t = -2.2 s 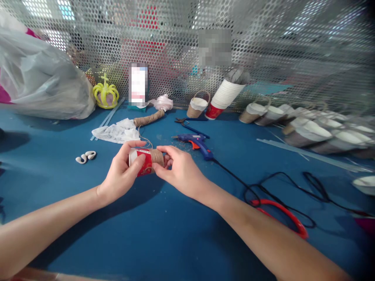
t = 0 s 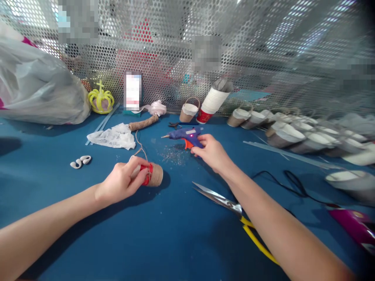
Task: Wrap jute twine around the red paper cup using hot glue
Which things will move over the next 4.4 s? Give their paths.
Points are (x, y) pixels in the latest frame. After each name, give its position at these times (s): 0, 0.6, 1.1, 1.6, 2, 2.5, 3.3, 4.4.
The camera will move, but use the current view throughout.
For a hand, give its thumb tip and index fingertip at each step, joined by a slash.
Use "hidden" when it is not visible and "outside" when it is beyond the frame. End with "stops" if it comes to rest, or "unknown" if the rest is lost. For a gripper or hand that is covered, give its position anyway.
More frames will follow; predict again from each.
blue hot glue gun: (188, 137) (191, 169) (187, 177) (185, 184) (185, 184) (183, 188) (187, 176) (187, 169)
left hand: (144, 170)/(148, 166) (142, 164)/(145, 163) (142, 163)/(144, 163) (141, 162)/(144, 162) (141, 163)/(144, 163) (141, 163)/(143, 163) (142, 166)/(146, 164) (143, 169)/(149, 166)
right hand: (191, 149)/(191, 142) (182, 180)/(193, 192) (179, 184)/(187, 190) (179, 188)/(189, 194) (182, 189)/(190, 195) (184, 192)/(186, 194) (182, 182)/(191, 187) (183, 176)/(188, 184)

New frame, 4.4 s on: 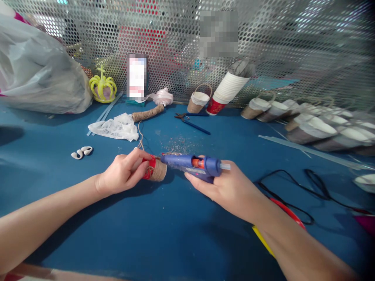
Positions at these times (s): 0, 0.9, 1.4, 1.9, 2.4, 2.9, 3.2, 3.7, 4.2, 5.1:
blue hot glue gun: (196, 165) (195, 176) (192, 182) (197, 169) (196, 161) (197, 161) (196, 159) (198, 161) (200, 162) (208, 149)
left hand: (145, 163)/(151, 160) (145, 159)/(149, 158) (144, 159)/(147, 157) (145, 163)/(151, 160) (146, 168)/(152, 167) (147, 169)/(152, 168) (147, 170)/(152, 170) (147, 169)/(152, 169) (147, 167)/(152, 166) (146, 164)/(150, 163)
right hand: (189, 172)/(196, 181) (190, 182)/(202, 190) (190, 187)/(198, 194) (191, 178)/(198, 184) (188, 172)/(205, 184) (186, 171)/(199, 183) (186, 170)/(200, 183) (187, 171)/(201, 185) (189, 174)/(207, 188) (197, 163)/(203, 168)

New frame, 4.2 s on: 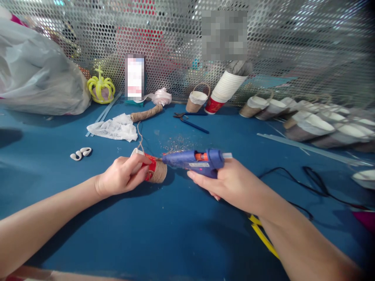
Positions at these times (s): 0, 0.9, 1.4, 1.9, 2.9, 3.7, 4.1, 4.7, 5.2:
red paper cup wrapped in twine: (154, 169) (153, 169) (153, 170) (154, 171) (157, 178) (159, 180) (160, 180) (159, 179) (148, 155)
blue hot glue gun: (197, 161) (206, 148) (193, 135) (196, 138) stops
left hand: (145, 167)/(151, 166) (145, 164)/(149, 163) (146, 169)/(149, 167) (148, 172)/(152, 172) (148, 168)/(151, 164) (148, 175)/(157, 175) (147, 178)/(155, 180) (147, 177)/(154, 179) (137, 153)/(139, 147)
right hand: (188, 173)/(206, 186) (195, 162)/(201, 167) (188, 134)/(195, 143) (141, 150)/(150, 163) (158, 140)/(158, 145) (153, 149)/(154, 153) (149, 154)/(153, 158) (146, 159)/(151, 163) (154, 146)/(154, 153)

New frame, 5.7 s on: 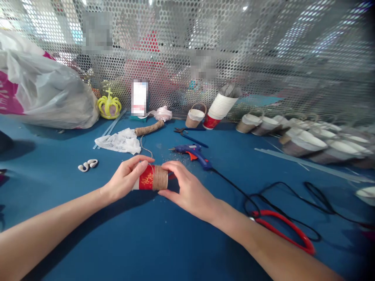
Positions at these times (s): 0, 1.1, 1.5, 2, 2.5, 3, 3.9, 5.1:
blue hot glue gun: (194, 153) (202, 158) (192, 176) (191, 179) (189, 189) (191, 184) (194, 174) (194, 181)
left hand: (148, 162)/(153, 163) (146, 168)/(148, 167) (145, 168)/(150, 167) (145, 168)/(149, 167) (146, 167)/(149, 167) (145, 169)/(150, 167) (148, 175)/(155, 172) (147, 174)/(154, 173)
right hand: (159, 192)/(159, 171) (190, 173)/(186, 172) (182, 185)/(191, 197) (182, 187)/(189, 195) (183, 193)/(194, 201) (185, 190)/(191, 199) (185, 183)/(201, 197) (187, 190)/(194, 199)

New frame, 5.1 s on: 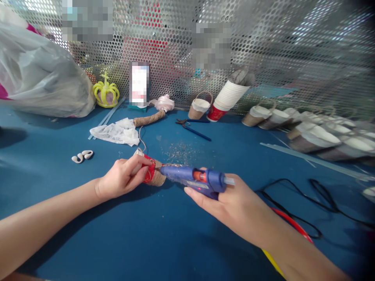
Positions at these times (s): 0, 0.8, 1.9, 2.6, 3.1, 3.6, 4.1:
red paper cup wrapped in twine: (152, 172) (152, 171) (155, 174) (153, 171) (153, 171) (155, 176) (156, 180)
blue hot glue gun: (197, 178) (192, 188) (198, 169) (195, 186) (205, 133) (197, 143) (197, 143)
left hand: (145, 168)/(152, 167) (143, 164)/(149, 162) (147, 171)/(154, 170) (144, 166)/(149, 164) (142, 166)/(149, 165) (147, 175)/(154, 173) (147, 176)/(153, 171)
right hand: (188, 187)/(195, 197) (185, 193)/(195, 202) (187, 180)/(204, 192) (187, 194)/(198, 203) (199, 138)/(203, 149) (174, 141)/(178, 146) (151, 149)/(154, 151)

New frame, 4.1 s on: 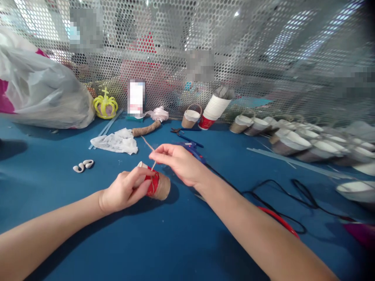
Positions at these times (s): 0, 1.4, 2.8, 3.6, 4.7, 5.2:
red paper cup wrapped in twine: (156, 184) (157, 187) (145, 168) (152, 177) stops
blue hot glue gun: (192, 149) (192, 149) (192, 149) (192, 149) (187, 148) (192, 157)
left hand: (147, 181)/(153, 176) (145, 180)/(150, 175) (136, 158)/(139, 157) (146, 165)/(152, 159) (145, 171)/(149, 169) (145, 172)/(151, 170)
right hand: (150, 156)/(153, 158) (153, 161)/(157, 164) (143, 176)/(148, 158) (157, 192)/(157, 167) (192, 156)/(193, 152) (185, 172)/(183, 172)

